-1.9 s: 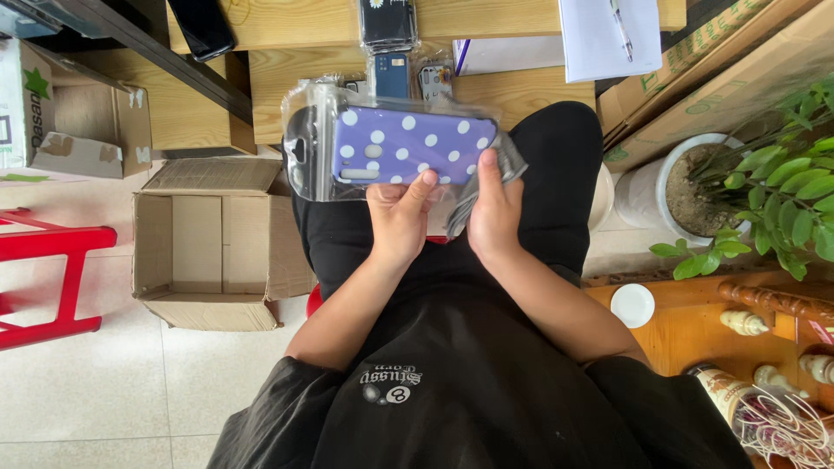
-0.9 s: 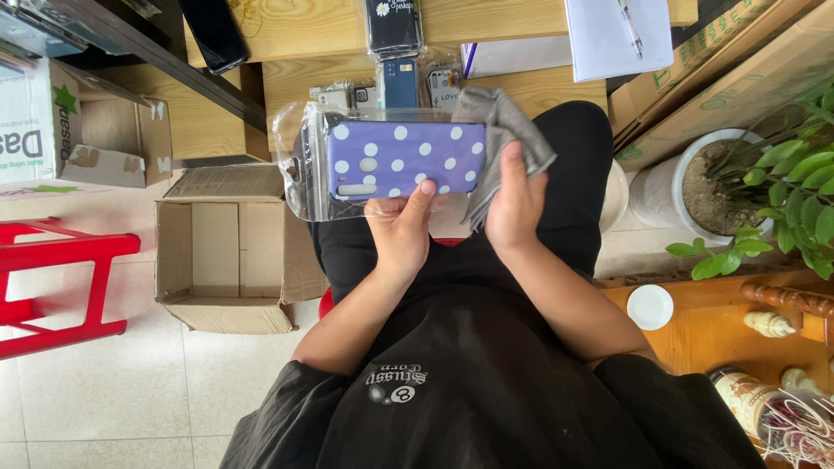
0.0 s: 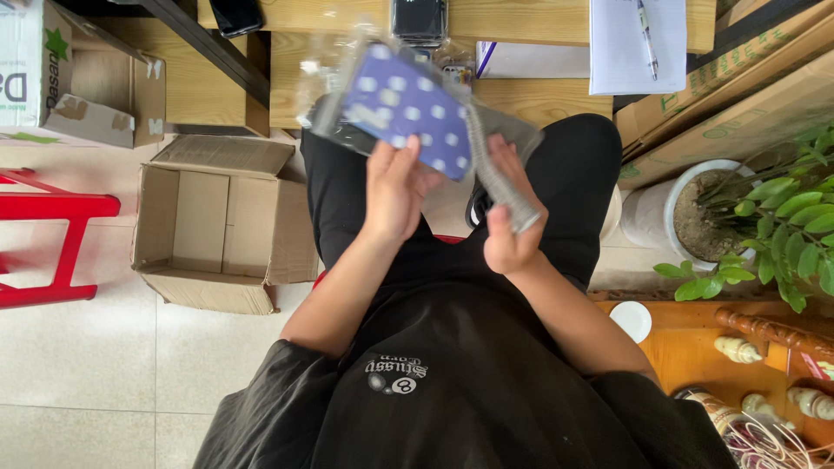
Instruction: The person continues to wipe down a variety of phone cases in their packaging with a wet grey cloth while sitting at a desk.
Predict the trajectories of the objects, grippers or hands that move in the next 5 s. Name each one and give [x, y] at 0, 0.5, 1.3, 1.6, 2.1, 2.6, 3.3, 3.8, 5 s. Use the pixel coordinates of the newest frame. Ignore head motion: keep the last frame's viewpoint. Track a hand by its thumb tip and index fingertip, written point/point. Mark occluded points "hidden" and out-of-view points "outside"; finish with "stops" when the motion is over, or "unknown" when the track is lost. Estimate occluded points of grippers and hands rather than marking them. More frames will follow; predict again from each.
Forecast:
purple polka-dot phone case in clear bag: [397, 107] [409, 98] [437, 114] [393, 118] [450, 118] [456, 201] [421, 139] [463, 191] [454, 248]
grey cloth: [502, 169] [457, 175] [529, 178] [435, 187] [464, 154] [490, 136] [463, 182] [510, 124] [482, 138]
left hand: [414, 142]/[424, 132] [354, 120]/[403, 96] [419, 143]/[432, 133] [368, 132]/[414, 99] [412, 159]/[466, 151] [455, 230]/[476, 192] [414, 160]/[431, 105] [453, 215]/[468, 158] [444, 188]/[471, 160]
right hand: [497, 211]/[490, 157] [445, 243]/[429, 202] [505, 160]/[518, 148] [408, 242]/[405, 223] [424, 244]/[418, 186] [485, 174]/[486, 116] [450, 224]/[459, 169] [504, 157]/[515, 106] [443, 196]/[442, 135]

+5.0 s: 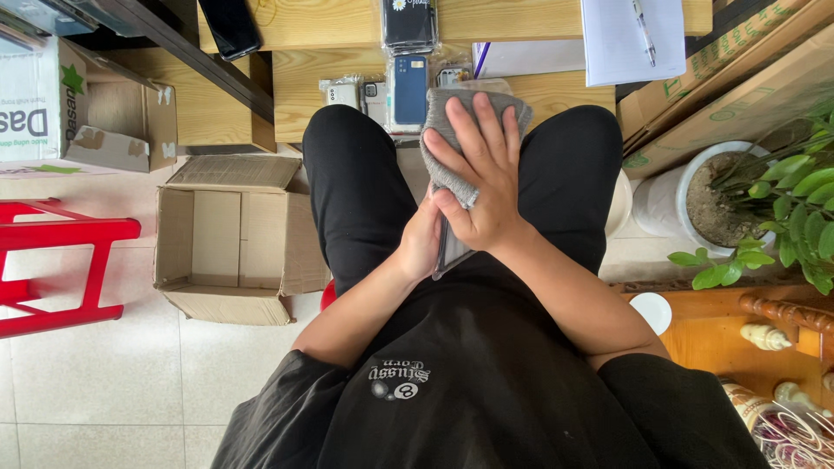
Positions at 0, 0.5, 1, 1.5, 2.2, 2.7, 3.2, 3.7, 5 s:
purple polka-dot phone case in clear bag: [451, 248] [459, 196] [385, 117] [424, 142] [415, 133] [401, 128] [451, 78] [410, 117] [436, 246]
grey cloth: [467, 137] [488, 114] [429, 203] [472, 160] [464, 157] [486, 184] [451, 131] [428, 205] [451, 162]
left hand: [437, 189]/[462, 160] [446, 209]/[457, 153] [370, 135]/[369, 75] [406, 166]/[398, 101] [405, 168]/[403, 107] [387, 153]/[347, 85] [391, 166]/[440, 138] [390, 141]/[387, 86] [452, 203]/[456, 202]
right hand: [433, 197]/[427, 137] [507, 132]/[481, 98] [434, 259]/[421, 213] [469, 187]/[461, 140] [456, 190]/[459, 134] [519, 182]/[492, 166] [424, 214]/[407, 156] [415, 270]/[392, 229] [442, 242]/[417, 175]

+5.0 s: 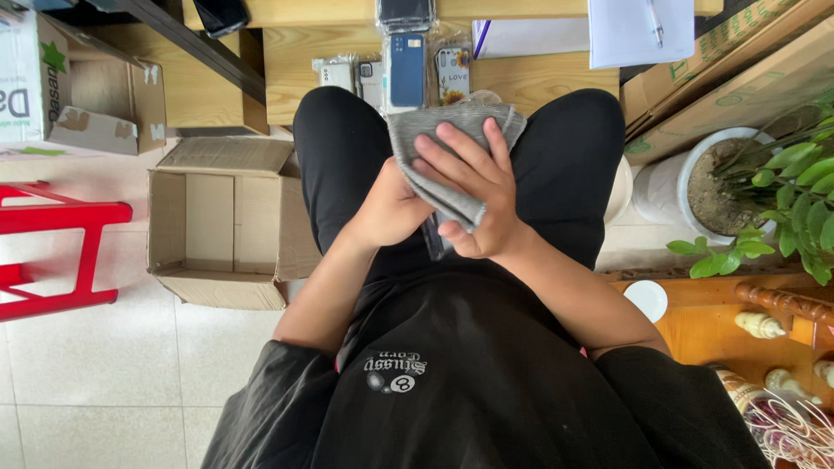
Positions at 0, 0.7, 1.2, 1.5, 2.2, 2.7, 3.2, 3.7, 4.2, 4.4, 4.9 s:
purple polka-dot phone case in clear bag: [434, 240] [446, 220] [455, 203] [443, 203] [426, 275] [445, 216] [431, 155] [451, 209] [416, 182] [416, 186] [435, 202]
grey cloth: [450, 154] [444, 166] [493, 149] [517, 148] [450, 174] [493, 141] [497, 178] [486, 151] [521, 147] [513, 144] [473, 149]
left hand: [450, 195]/[455, 194] [437, 207]/[459, 208] [445, 214]/[475, 174] [439, 200]/[438, 121] [404, 219]/[441, 175] [447, 221]/[448, 136] [436, 178]/[422, 108] [457, 208]/[466, 153] [406, 179]/[376, 103] [411, 181]/[381, 102] [432, 190]/[413, 112]
right hand: [439, 238]/[414, 167] [418, 220]/[402, 178] [501, 165]/[483, 132] [517, 180]/[522, 120] [414, 257]/[391, 200] [492, 165]/[486, 120] [501, 214]/[507, 195] [479, 172]/[478, 132] [586, 119]/[535, 103] [528, 137]/[535, 121] [457, 186]/[471, 127]

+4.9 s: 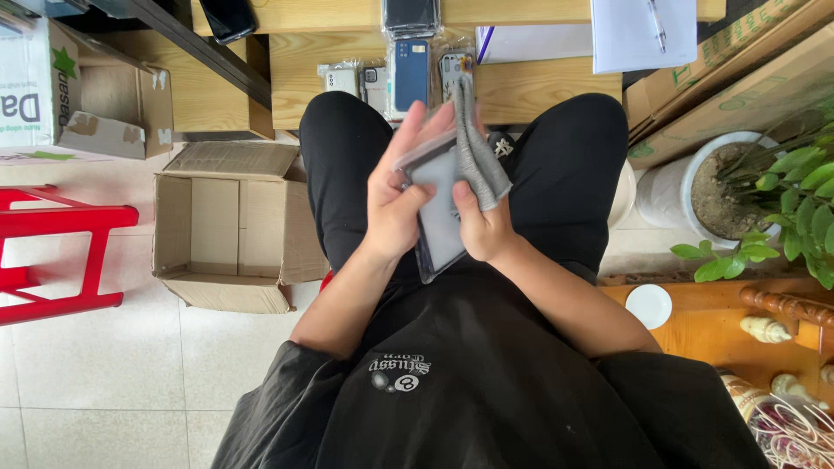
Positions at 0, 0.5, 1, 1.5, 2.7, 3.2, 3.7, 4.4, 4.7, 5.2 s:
purple polka-dot phone case in clear bag: hidden [394, 158] [444, 258] [394, 142] [382, 97] [398, 109] [376, 88] [366, 91] [348, 89] [411, 86]
grey cloth: [477, 150] [471, 207] [462, 141] [436, 184] [432, 202] [509, 156] [473, 179] [432, 190] [463, 194] [501, 143]
left hand: [436, 191]/[417, 113] [381, 147]/[341, 67] [420, 175]/[445, 134] [370, 133]/[403, 73] [353, 103]/[353, 71] [367, 131]/[351, 90] [341, 119]/[325, 77] [337, 103]/[368, 76] [339, 106]/[329, 73] [415, 153]/[449, 93]
right hand: [461, 187]/[475, 128] [458, 227]/[456, 192] [432, 209]/[424, 143] [416, 256]/[400, 203] [433, 256]/[411, 223] [519, 184]/[520, 149] [496, 181]/[493, 176] [422, 251]/[408, 217] [487, 169]/[490, 180] [538, 118]/[529, 120]

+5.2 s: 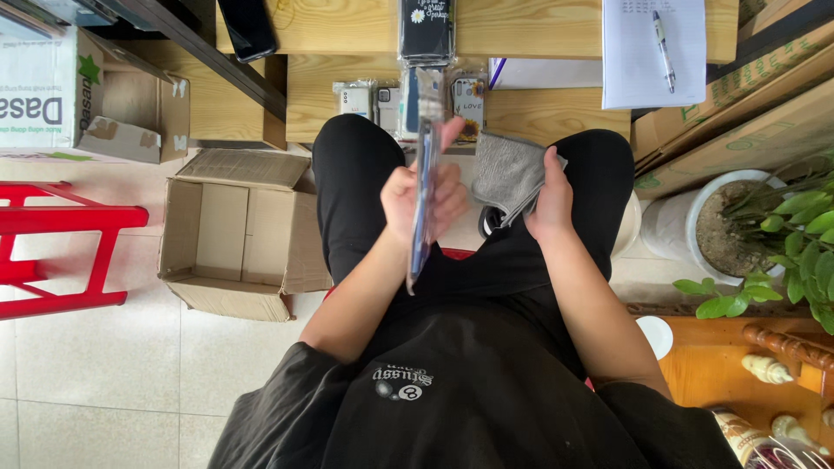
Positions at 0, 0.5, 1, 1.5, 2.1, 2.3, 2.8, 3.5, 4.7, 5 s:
purple polka-dot phone case in clear bag: [424, 182] [412, 134] [468, 102] outside outside outside stops
grey cloth: [508, 173] [477, 236] [491, 202] [493, 193] [492, 183] [502, 158] [482, 56] [465, 60] [502, 74] [518, 54]
left hand: [423, 183]/[459, 127] [399, 150]/[440, 132] [412, 124]/[448, 143] [404, 21]/[394, 12] outside [478, 101]/[471, 88] [464, 25]/[463, 28] [446, 47]/[422, 22] [493, 94]/[480, 80] [505, 110]/[502, 74]
right hand: [546, 153]/[537, 151] [472, 201]/[453, 199] [505, 174]/[495, 191] [519, 164]/[528, 200] [524, 166]/[509, 174] [528, 151]/[509, 139] [527, 51]/outside [511, 40]/[513, 35] [510, 45]/[525, 17] [540, 29]/[556, 15]

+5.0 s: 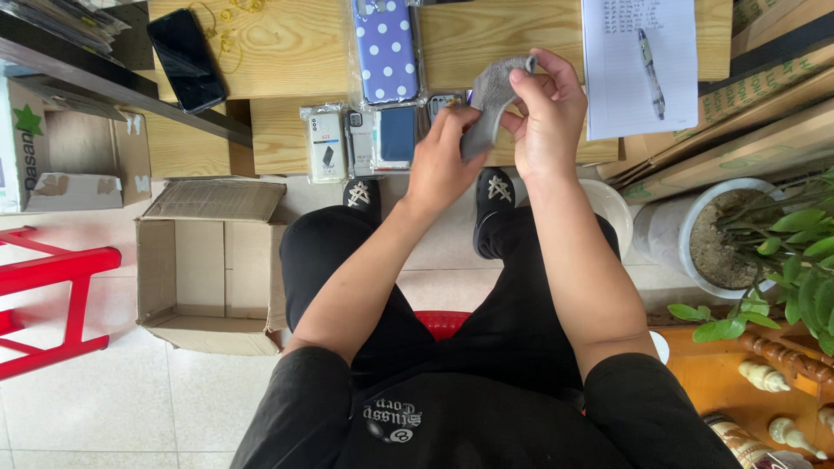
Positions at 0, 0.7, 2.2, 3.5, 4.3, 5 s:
grey cloth: [493, 102] [452, 151] [468, 135] [525, 105] [455, 80] [445, 85]
left hand: [483, 158]/[476, 122] [454, 130]/[461, 128] [460, 146]/[454, 143] [445, 155]/[431, 156] [358, 79]/[342, 54] [340, 65]/[326, 75]
right hand: [514, 77]/[532, 59] [470, 123]/[470, 109] [486, 106]/[493, 100] [600, 58]/[611, 54] [567, 66]/[571, 55] [562, 63]/[567, 53]

